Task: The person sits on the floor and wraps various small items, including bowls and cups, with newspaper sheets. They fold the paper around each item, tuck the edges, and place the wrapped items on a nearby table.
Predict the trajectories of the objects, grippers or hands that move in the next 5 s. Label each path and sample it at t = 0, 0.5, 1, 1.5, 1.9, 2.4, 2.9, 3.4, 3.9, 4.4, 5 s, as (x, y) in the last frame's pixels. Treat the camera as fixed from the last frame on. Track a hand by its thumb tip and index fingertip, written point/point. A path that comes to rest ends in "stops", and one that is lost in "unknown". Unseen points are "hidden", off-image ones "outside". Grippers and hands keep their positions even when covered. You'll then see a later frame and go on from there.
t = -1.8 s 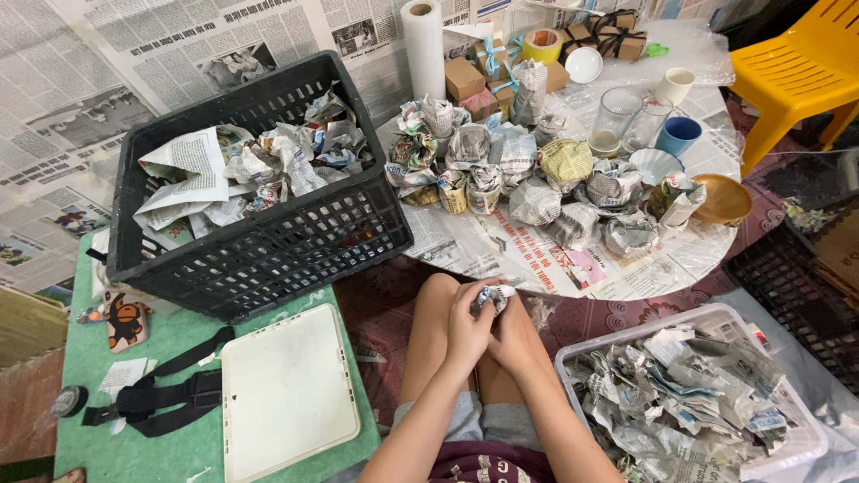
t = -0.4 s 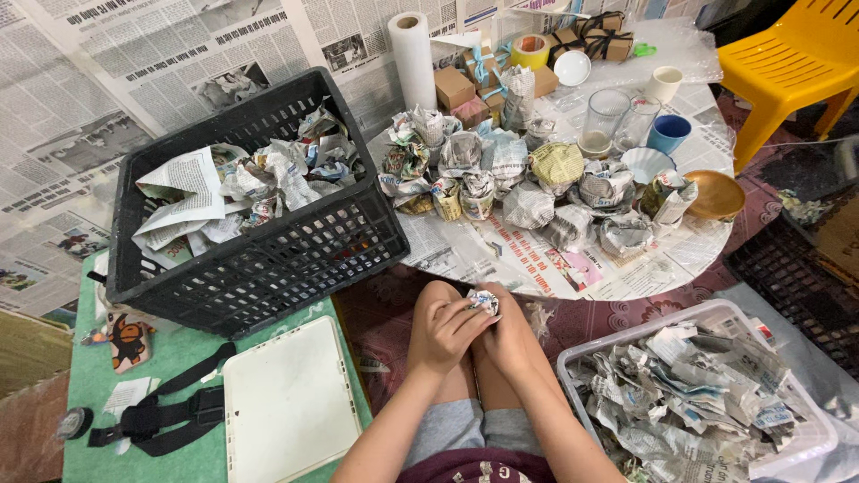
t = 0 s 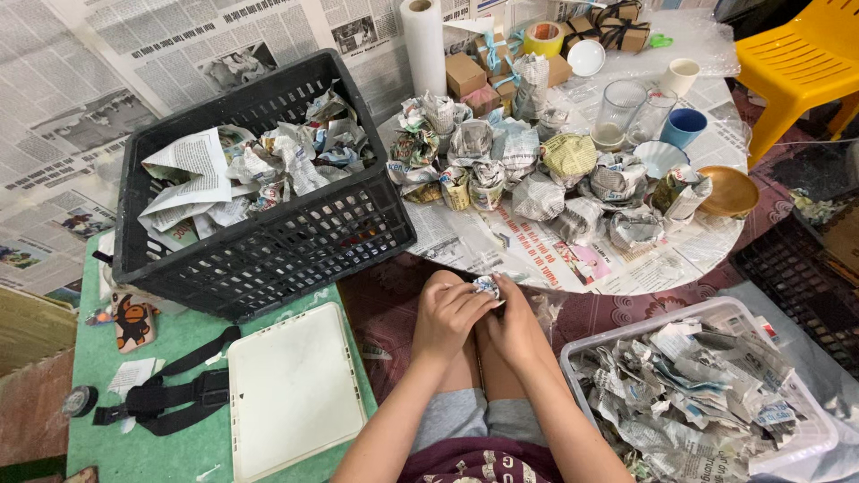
small newspaper-wrapped item: (487, 288) (498, 289) (508, 292) (527, 273) (548, 260) (645, 224) (628, 208) (637, 207) stops
blue cup: (682, 127) (682, 127) (682, 127) (682, 127) (682, 127) (682, 127) (682, 127) (682, 127) (682, 127) (696, 113) (620, 190)
left hand: (490, 303)/(489, 299) (477, 298)/(458, 271) (478, 275)/(496, 270) (506, 256)/(511, 254) (528, 238)/(536, 240) (598, 231)/(594, 217) (628, 245)/(622, 205) (623, 240)/(623, 209) (621, 202)/(624, 183) (619, 196)/(626, 177) (589, 229)/(579, 184)
right hand: (491, 312)/(500, 279) (493, 302)/(505, 282) (502, 301)/(515, 275) (516, 265)/(537, 241) (539, 246)/(571, 218) (636, 211)/(662, 198) (625, 201)/(648, 184) (638, 199)/(653, 179) (695, 141)/(705, 119) (693, 126)/(699, 125) (623, 219)/(630, 202)

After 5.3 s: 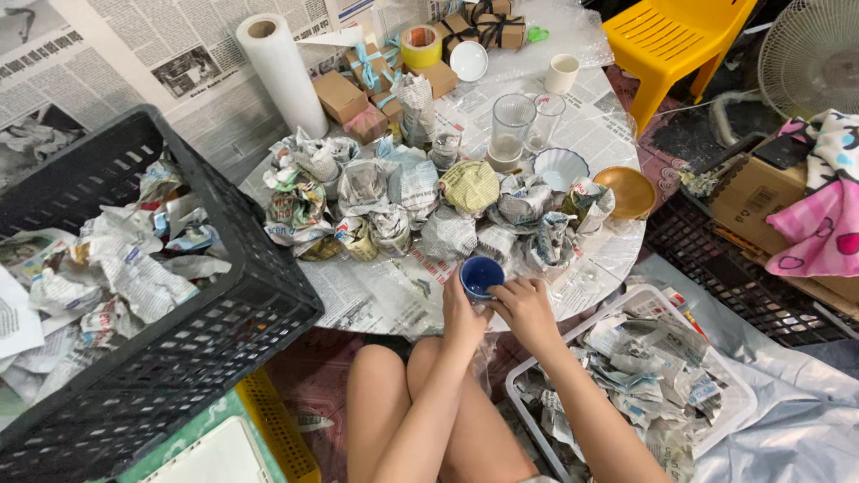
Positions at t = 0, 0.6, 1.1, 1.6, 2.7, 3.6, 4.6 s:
newspaper sheet with blue print: hidden hidden hidden hidden (627, 357) (457, 383) (393, 415)
left hand: (490, 305)/(459, 263) (483, 291)/(442, 269) (491, 294)/(442, 270) (536, 320)/(526, 296) (621, 378)/(598, 325) (378, 382)/(393, 367) (334, 427)/(290, 424)
right hand: (490, 305)/(491, 292) (495, 320)/(503, 285) (594, 367)/(605, 351) (607, 353)/(610, 347) (674, 338)/(683, 332) (516, 374)/(505, 365) (455, 377)/(467, 340)

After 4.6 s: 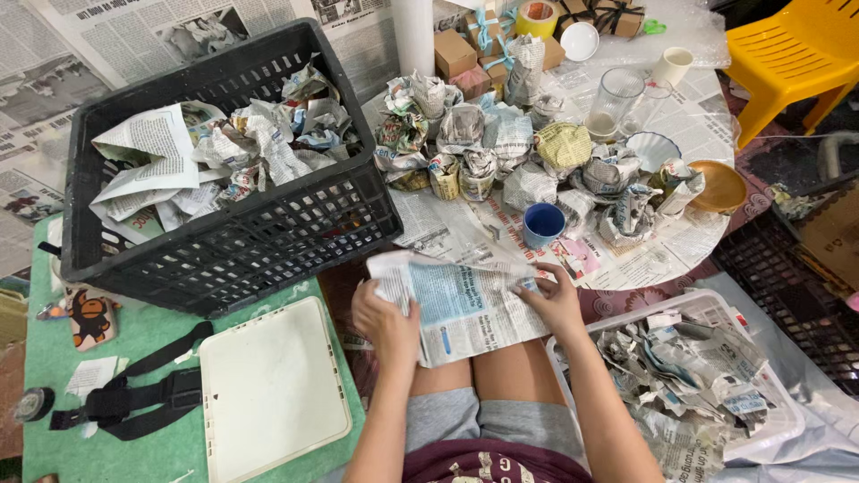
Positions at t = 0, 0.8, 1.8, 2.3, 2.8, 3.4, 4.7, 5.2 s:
blue cup: (542, 224) (542, 224) (569, 229) (500, 302) (473, 322) (474, 319) hidden hidden
newspaper sheet with blue print: (459, 306) (468, 321) (475, 319) (464, 302) (456, 299) (465, 317) (468, 293) (471, 282)
left hand: (410, 300)/(379, 284) (510, 306)/(479, 266) (519, 309)/(495, 269) (493, 287)/(476, 251) (433, 267)/(441, 253) (465, 391)/(471, 308) (477, 317)/(470, 284) (481, 318)/(462, 274)
right hand: (517, 291)/(533, 266) (532, 290)/(527, 272) (541, 241)/(580, 222) (488, 326)/(515, 288) (476, 350)/(475, 300) (478, 344)/(483, 301) (493, 304)/(489, 293) (489, 321)/(482, 292)

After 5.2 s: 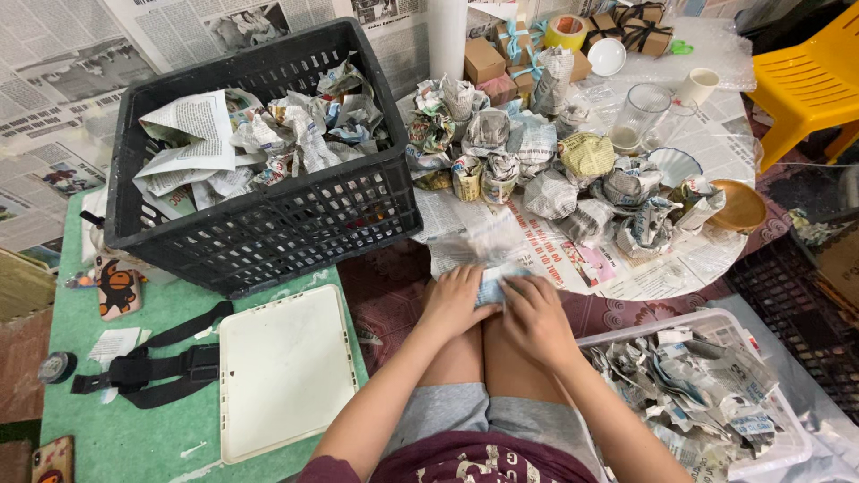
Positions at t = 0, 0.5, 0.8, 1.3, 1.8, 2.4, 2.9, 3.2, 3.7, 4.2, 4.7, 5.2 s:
blue cup: hidden hidden hidden hidden hidden hidden hidden hidden hidden (521, 280) (529, 281) (576, 263)
newspaper sheet with blue print: (491, 274) (484, 281) (480, 278) (486, 288) (485, 281) (486, 291) (483, 291) (475, 279) (483, 255) (525, 278) (533, 279) (579, 259)
left hand: (498, 310)/(482, 266) (490, 322)/(482, 285) (488, 318)/(475, 284) (488, 343)/(484, 290) (485, 323)/(475, 280) (480, 328)/(475, 273) (476, 320)/(469, 275) (474, 307)/(469, 264) (475, 310)/(461, 287) (483, 284)/(497, 268) (492, 279)/(501, 282) (477, 277)/(476, 273)
right hand: (508, 311)/(504, 282) (503, 335)/(500, 294) (502, 330)/(495, 288) (506, 335)/(498, 291) (500, 325)/(492, 290) (501, 317)/(495, 277) (492, 320)/(481, 274) (488, 315)/(485, 271) (482, 297)/(508, 254) (495, 311)/(543, 274) (491, 315)/(500, 285) (523, 282)/(546, 257)

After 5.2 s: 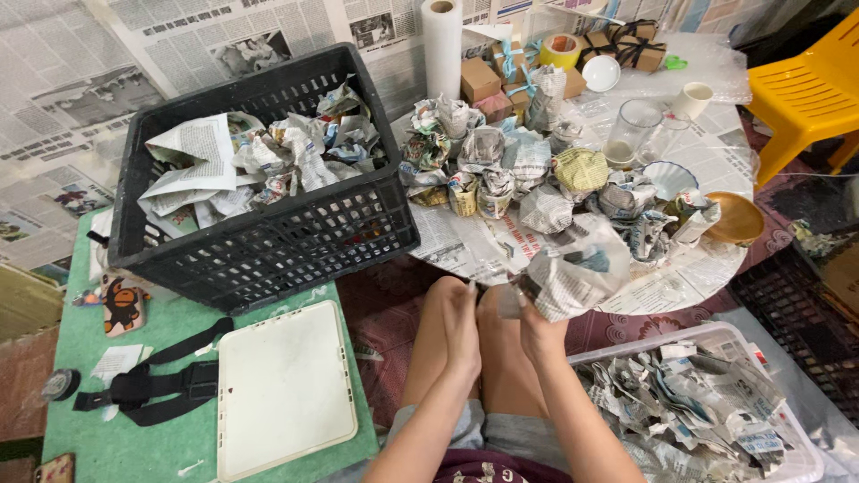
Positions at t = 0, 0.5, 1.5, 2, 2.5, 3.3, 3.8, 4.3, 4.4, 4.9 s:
blue cup: (570, 279) (548, 307) (530, 318) (530, 322) (516, 322) (516, 318) (512, 318) stops
newspaper sheet with blue print: (573, 275) (548, 308) (532, 318) (533, 321) (517, 324) (520, 317) (512, 315) (510, 319) stops
left hand: (472, 294)/(472, 289) (502, 306)/(516, 303) (536, 326)/(537, 305) (521, 322)/(525, 316) (518, 320)/(519, 320) (519, 324)/(526, 319) (498, 309)/(493, 287) (494, 298)/(506, 293) (493, 299)/(506, 296) (502, 301)/(493, 291)
right hand: (518, 298)/(541, 273) (507, 325)/(512, 305) (508, 333)/(522, 306) (500, 337)/(525, 294) (494, 336)/(514, 295) (493, 335)/(515, 296) (491, 331)/(513, 294) (490, 345)/(516, 298) (492, 345)/(532, 293) (495, 349)/(513, 292)

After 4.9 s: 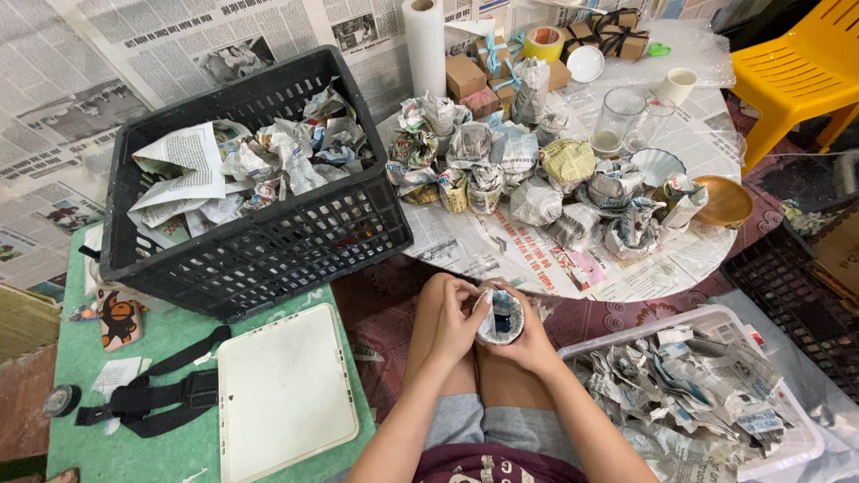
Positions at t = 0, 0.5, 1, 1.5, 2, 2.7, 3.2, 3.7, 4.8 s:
blue cup: (501, 319) (498, 321) (505, 323) (504, 323) (510, 246) (492, 209) (495, 202) stops
newspaper sheet with blue print: (501, 318) (499, 320) (506, 320) (505, 321) (510, 247) (492, 211) (494, 201) stops
left hand: (489, 297)/(480, 287) (487, 309)/(483, 292) (501, 326)/(503, 319) (510, 332)/(513, 328) (477, 250)/(484, 247) (471, 205)/(483, 207) (479, 201)/(479, 202) (484, 200)/(486, 205) (498, 222)/(463, 210)
right hand: (486, 344)/(501, 287) (486, 347)/(500, 294) (484, 345)/(503, 295) (484, 346)/(504, 299) (487, 259)/(523, 229) (487, 228)/(510, 192) (494, 222)/(513, 192) (496, 221)/(518, 183) (570, 226)/(576, 208)

